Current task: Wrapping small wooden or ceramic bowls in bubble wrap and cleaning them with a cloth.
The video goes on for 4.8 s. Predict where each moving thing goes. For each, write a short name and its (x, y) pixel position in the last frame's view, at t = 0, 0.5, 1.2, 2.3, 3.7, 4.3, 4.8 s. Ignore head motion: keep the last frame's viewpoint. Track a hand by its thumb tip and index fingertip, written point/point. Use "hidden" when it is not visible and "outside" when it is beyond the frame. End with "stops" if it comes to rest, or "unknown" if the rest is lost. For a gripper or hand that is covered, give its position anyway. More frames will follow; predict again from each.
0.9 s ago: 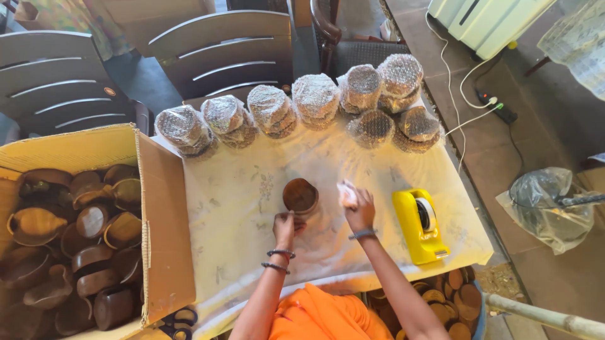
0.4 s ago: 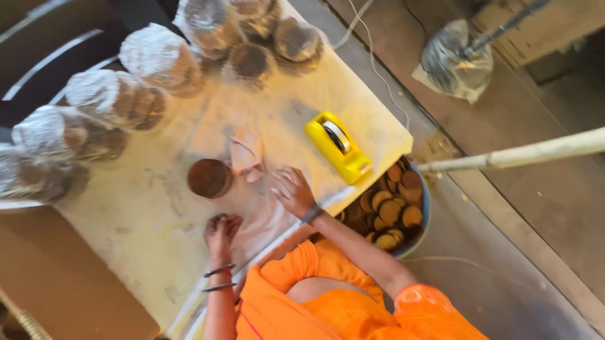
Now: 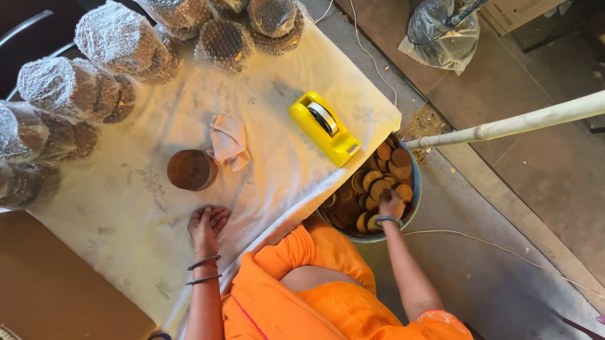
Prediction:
pale pink cloth: (228, 143) (228, 143) (228, 143) (212, 154) (167, 184) (185, 222) (171, 216)
round dark wooden coaster: hidden hidden (319, 201) (161, 225) (153, 235) (131, 239) (125, 239)
left hand: (208, 208)/(210, 208) (206, 209)/(209, 207) (198, 213)/(202, 210) (128, 224)/(147, 200) (120, 232)/(130, 212) (96, 246)/(116, 215) (98, 249)/(112, 216)
right hand: (380, 192)/(383, 187) (372, 199)/(384, 175) (326, 194)/(325, 192) (195, 189)/(185, 176) (139, 230)/(117, 214) (150, 277)/(124, 268) (139, 266)/(116, 251)

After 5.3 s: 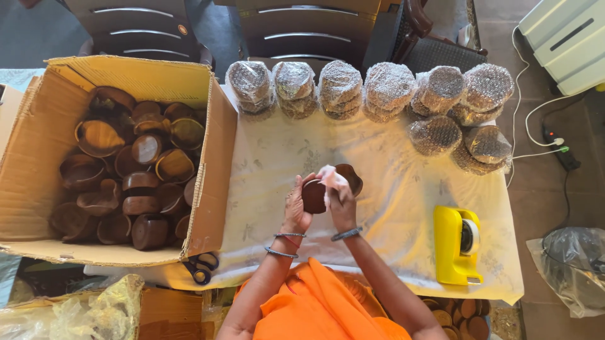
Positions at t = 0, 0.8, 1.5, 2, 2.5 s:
pale pink cloth: (332, 180) (318, 185) (312, 200) (333, 197) (353, 185)
round dark wooden coaster: (315, 196) (310, 191) (315, 182) (314, 184) (333, 190)
left hand: (298, 177)/(314, 175) (299, 183)/(320, 180) (302, 174)/(313, 164) (304, 174)/(308, 162) (325, 190)/(325, 191)
right hand: (328, 188)/(328, 180) (318, 199)/(320, 177) (311, 210)/(313, 191) (327, 191)/(325, 184) (347, 185)/(346, 188)

